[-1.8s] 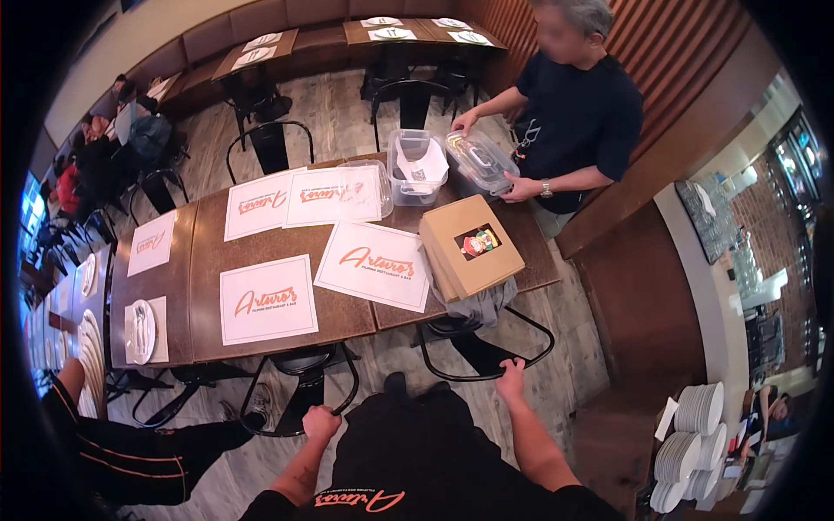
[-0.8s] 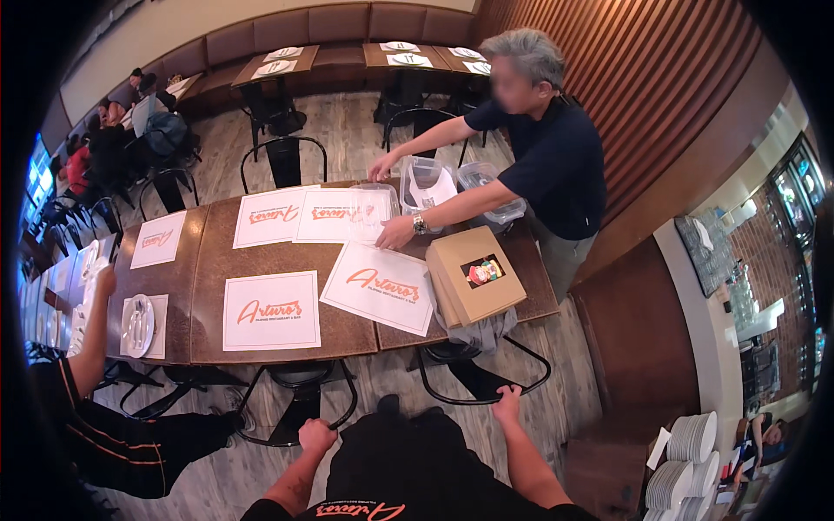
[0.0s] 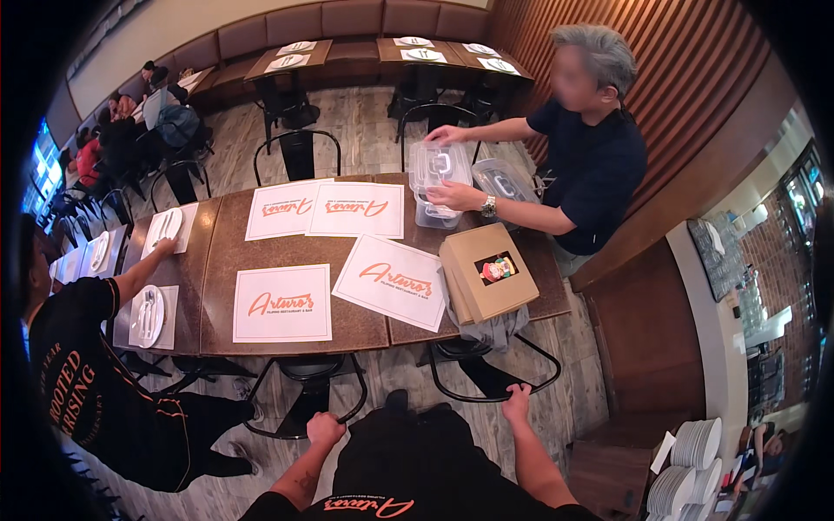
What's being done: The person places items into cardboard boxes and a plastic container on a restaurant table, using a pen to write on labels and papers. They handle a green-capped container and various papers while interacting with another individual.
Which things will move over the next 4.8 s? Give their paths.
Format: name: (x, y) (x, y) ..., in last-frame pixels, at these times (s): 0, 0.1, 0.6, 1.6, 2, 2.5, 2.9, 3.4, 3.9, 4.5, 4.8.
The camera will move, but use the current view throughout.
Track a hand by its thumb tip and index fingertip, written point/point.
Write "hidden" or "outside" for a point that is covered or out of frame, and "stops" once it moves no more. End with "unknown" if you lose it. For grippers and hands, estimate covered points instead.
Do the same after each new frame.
left hand: (341, 421)/(336, 420) (341, 421)/(336, 420) (341, 422)/(335, 420) (341, 421)/(334, 420) (343, 421)/(336, 419) (336, 423)/(329, 421) (298, 314)/(298, 308) (333, 417)/(329, 413) (341, 419)/(333, 417) stops
right hand: (509, 397)/(509, 387) (508, 397)/(509, 387) (507, 398)/(510, 386) (502, 394)/(508, 386) (507, 395)/(511, 385) (488, 373)/(502, 332) (701, 424)/(816, 300) (573, 339)/(596, 318) (496, 400)/(510, 385) (488, 402)/(501, 383) (488, 402)/(502, 382)

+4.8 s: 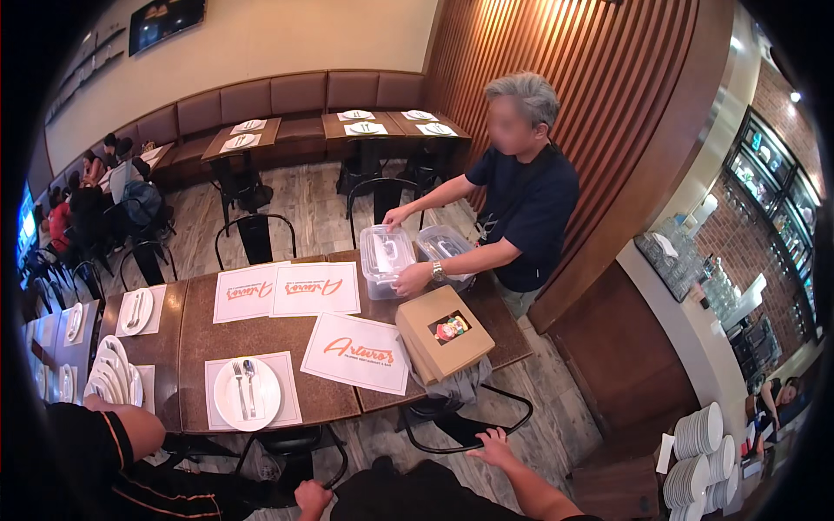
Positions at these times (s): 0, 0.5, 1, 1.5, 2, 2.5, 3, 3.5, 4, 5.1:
left hand: (328, 488)/(321, 486) (327, 488)/(321, 487) (327, 488)/(321, 486) (326, 488)/(320, 487) (326, 488)/(318, 486) (334, 482)/(322, 480) (332, 463)/(321, 459) (336, 461)/(322, 459) (337, 481)/(318, 476) (347, 485)/(309, 459)
right hand: (468, 452)/(479, 431) (467, 451)/(478, 431) (467, 452)/(477, 432) (468, 452)/(478, 432) (466, 451)/(477, 431) (464, 452)/(474, 432) (461, 449)/(472, 430) (468, 457)/(470, 447) (500, 519)/(499, 520) outside

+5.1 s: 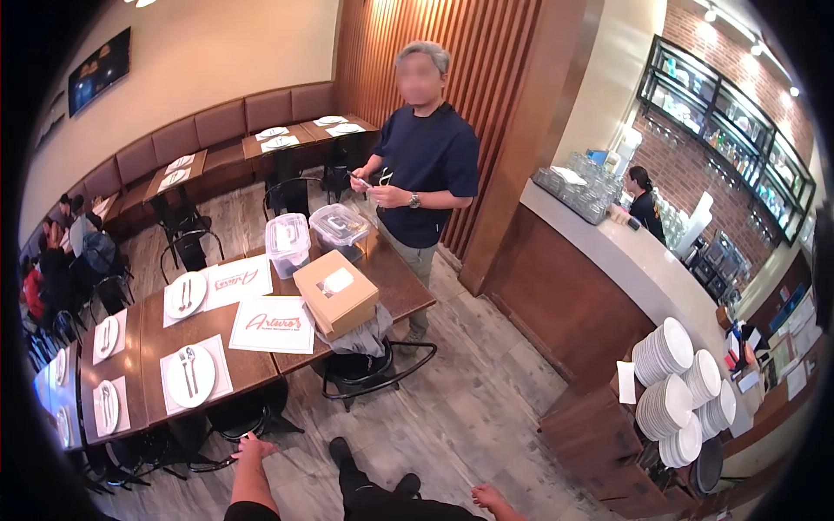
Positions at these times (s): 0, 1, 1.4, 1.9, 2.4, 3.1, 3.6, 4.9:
right hand: (471, 486)/(471, 487) (466, 482)/(464, 481) (456, 478)/(456, 479) (458, 483)/(453, 483) (454, 477)/(451, 480) (449, 481)/(447, 483) (455, 479)/(453, 480) (432, 459)/(435, 457)

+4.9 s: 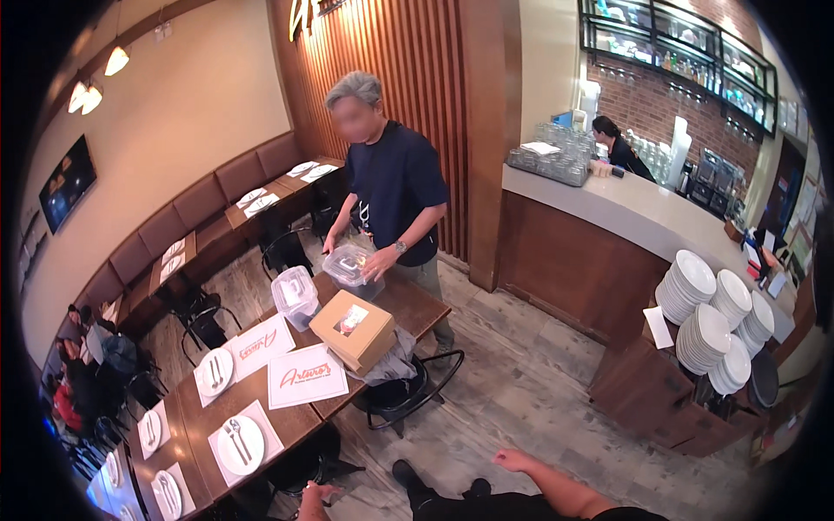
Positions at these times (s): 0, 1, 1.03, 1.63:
right hand: (492, 459)/(494, 456) (516, 468)/(516, 471) stops

